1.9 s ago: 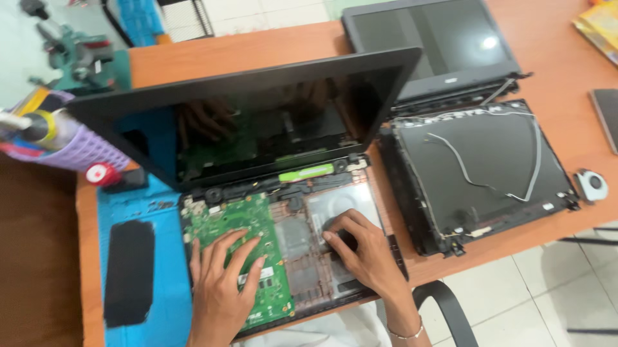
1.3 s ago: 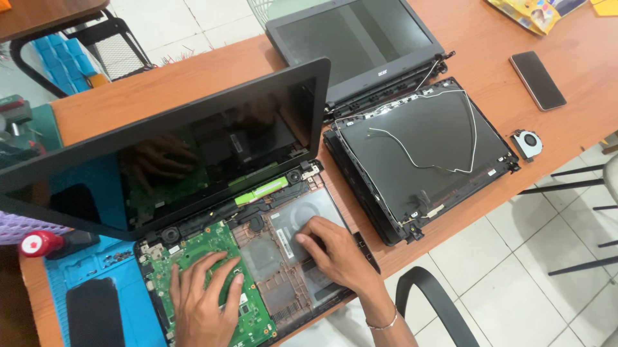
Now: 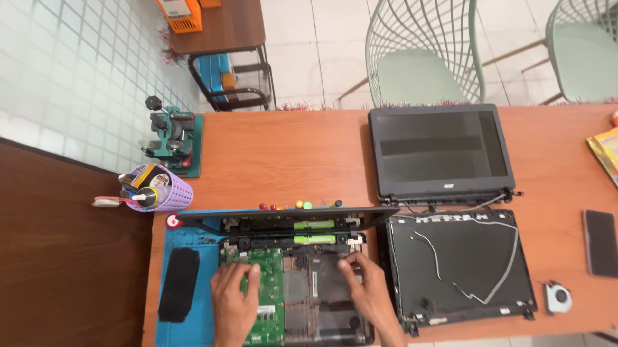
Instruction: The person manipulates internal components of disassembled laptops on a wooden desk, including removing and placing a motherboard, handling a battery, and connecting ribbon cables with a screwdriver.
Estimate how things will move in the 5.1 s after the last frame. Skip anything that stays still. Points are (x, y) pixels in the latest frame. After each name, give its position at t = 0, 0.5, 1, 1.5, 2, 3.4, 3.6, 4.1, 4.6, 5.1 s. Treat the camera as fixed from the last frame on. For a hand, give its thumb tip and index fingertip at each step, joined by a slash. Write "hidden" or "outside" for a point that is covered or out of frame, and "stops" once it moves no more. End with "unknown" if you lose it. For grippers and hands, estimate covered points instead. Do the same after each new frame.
black laptop lid with white wires: (461, 267) (461, 267) (461, 267) (461, 267) (461, 267) (435, 279) (437, 285) (437, 263) (441, 264) (448, 285)
left hand: (257, 269)/(252, 271) (202, 227)/(194, 220) (212, 217)/(211, 211) (212, 220)/(214, 218) (261, 261)/(263, 260) (404, 276)/(390, 271) (402, 282)/(391, 278) (401, 250)/(388, 247) (403, 255)/(389, 255) (410, 280)/(396, 277)
right hand: (340, 262)/(343, 265) (371, 216)/(375, 204) (371, 206)/(369, 199) (372, 209)/(370, 200) (396, 257)/(396, 255) (514, 273)/(527, 262) (517, 279)/(526, 273) (520, 267)/(531, 257) (514, 262)/(527, 251) (514, 270)/(519, 268)

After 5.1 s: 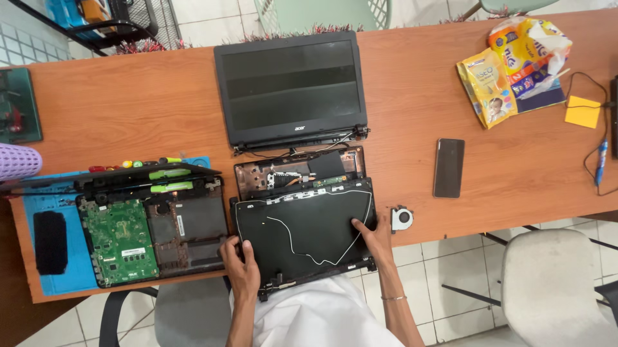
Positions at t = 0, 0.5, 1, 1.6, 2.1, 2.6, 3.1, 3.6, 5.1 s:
black laptop lid with white wires: (304, 234) (304, 232) (304, 219) stops
Acer laptop screen assembly: (291, 90) (291, 90) (291, 90) (291, 90) (296, 96) (276, 99) (288, 98) (284, 74) (293, 97)
left hand: (246, 242)/(242, 238) (245, 235)/(241, 232) (247, 221)/(239, 219) (252, 158)/(240, 143) (250, 122)/(224, 118) (218, 112)/(204, 123) (228, 115)/(218, 121) (224, 92)/(210, 94) (236, 113)/(225, 114)
right hand: (354, 221)/(368, 215) (356, 219)/(369, 210) (357, 212)/(373, 202) (365, 129)/(382, 117) (359, 115)/(369, 108) (345, 120)/(357, 109) (355, 114)/(367, 103) (356, 94)/(369, 81) (356, 118)/(369, 97)

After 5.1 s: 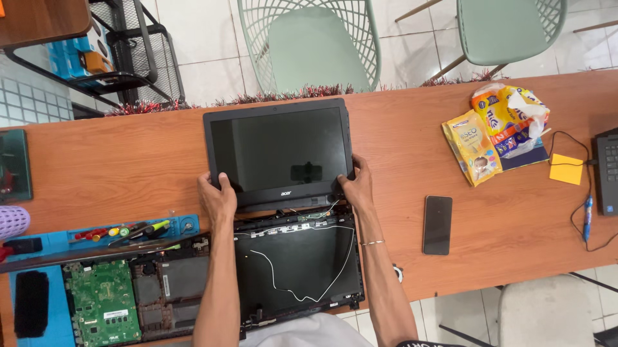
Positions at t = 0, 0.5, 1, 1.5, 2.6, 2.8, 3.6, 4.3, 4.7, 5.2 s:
Acer laptop screen assembly: (279, 155) (249, 156) (269, 154) (281, 158) (250, 159) (273, 157) (386, 144) (389, 140) (391, 141) (382, 144)
left hand: (222, 175)/(212, 174) (189, 177)/(180, 181) (212, 175)/(200, 175) (230, 173)/(214, 176) (197, 171)/(179, 178) (219, 169)/(201, 173) (336, 161)/(325, 159) (356, 158)/(322, 155) (347, 161)/(327, 156) (241, 183)/(206, 175)
right hand: (339, 177)/(352, 156) (315, 174)/(328, 150) (332, 174)/(343, 149) (342, 177)/(351, 152) (316, 174)/(318, 148) (338, 174)/(341, 148) (445, 166)/(446, 141) (443, 149)/(452, 131) (438, 152)/(457, 135) (313, 171)/(318, 154)

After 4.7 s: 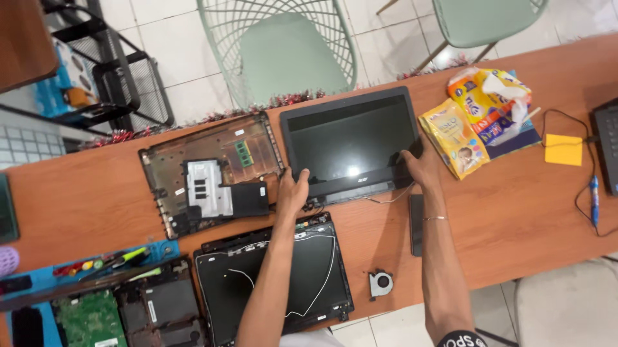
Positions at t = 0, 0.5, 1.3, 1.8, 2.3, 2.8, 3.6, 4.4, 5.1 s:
copper-lined laptop bottom case: (214, 173) (214, 173) (214, 173) (214, 173) (214, 173) (211, 179) (212, 176) (185, 156) (210, 205)
black and silver access cover: (225, 195) (217, 197) (212, 192) (254, 177) (307, 177) (312, 175) stops
green RAM stick: (243, 153) (243, 153) (243, 153) (243, 153) (243, 153) (243, 153) (239, 155) (227, 143) hidden
left hand: (307, 170)/(290, 165) (201, 203)/(163, 198) (190, 205)/(173, 199) (216, 188)/(213, 181) (273, 190)/(269, 178) (181, 210)/(145, 209) (168, 219)/(152, 216) (99, 213)/(106, 206) (100, 221)/(114, 195)
right hand: (402, 151)/(420, 131) (267, 185)/(271, 167) (251, 188)/(251, 174) (297, 170)/(297, 158) (345, 175)/(349, 162) (255, 190)/(258, 175) (242, 184)/(247, 155) (253, 174)/(262, 141) (303, 191)/(294, 193)

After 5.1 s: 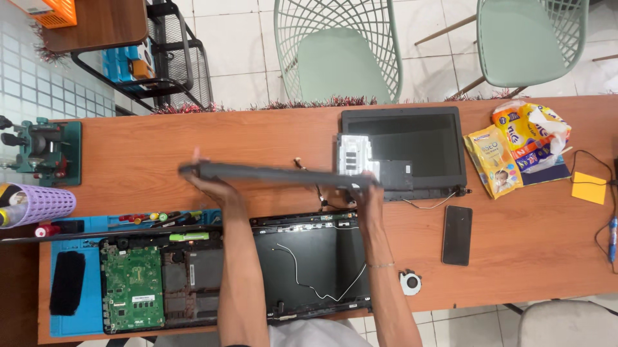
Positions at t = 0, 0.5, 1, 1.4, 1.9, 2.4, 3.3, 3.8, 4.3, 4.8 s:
copper-lined laptop bottom case: (277, 175) (280, 202) (272, 158) (272, 147) (270, 148) stops
black cable with white connector: (317, 191) (317, 191) (317, 191) (317, 191) (317, 191) (317, 191) (309, 184) (313, 185) (333, 197) (330, 190)
left hand: (183, 169)/(197, 149) (214, 162)/(219, 154) (180, 168)/(185, 164) (212, 160)/(205, 160) (221, 166)/(204, 160) (225, 167)/(203, 162) (268, 196)/(258, 183) (297, 184)/(296, 182) (298, 197)/(303, 193) (301, 200)/(311, 195)
right hand: (370, 176)/(360, 177) (357, 207)/(357, 211) (371, 161)/(354, 163) (335, 154)/(338, 141) (327, 156)/(334, 133) (321, 164)/(324, 140) (317, 191)/(319, 189) (314, 190)/(313, 183) (357, 210)/(356, 201) (385, 201)/(393, 193)

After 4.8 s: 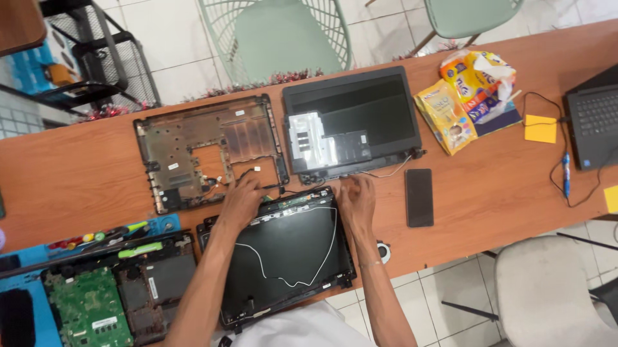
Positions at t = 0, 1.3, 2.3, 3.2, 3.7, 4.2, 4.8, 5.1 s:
copper-lined laptop bottom case: (210, 154) (210, 154) (210, 154) (210, 154) (210, 148) (212, 152) (227, 150) (227, 150)
black and silver access cover: (328, 146) (334, 146) (286, 152) (241, 159) (241, 160) (241, 163) (252, 163) (252, 163)
green RAM stick: hidden (269, 198) (230, 178) hidden hidden hidden hidden hidden
left hand: (258, 200)/(269, 193) (258, 201)/(265, 187) (219, 159)/(229, 160) (213, 182)/(201, 171) (212, 185)/(202, 172) (220, 188)/(207, 174) (308, 171)/(302, 159) (319, 170)/(307, 158)
right hand: (343, 187)/(351, 177) (356, 160)/(378, 146) (321, 158)/(326, 151) (269, 171)/(280, 148) (272, 174)/(280, 152) (276, 179)/(278, 159) (378, 149)/(388, 132) (387, 151)/(411, 126)

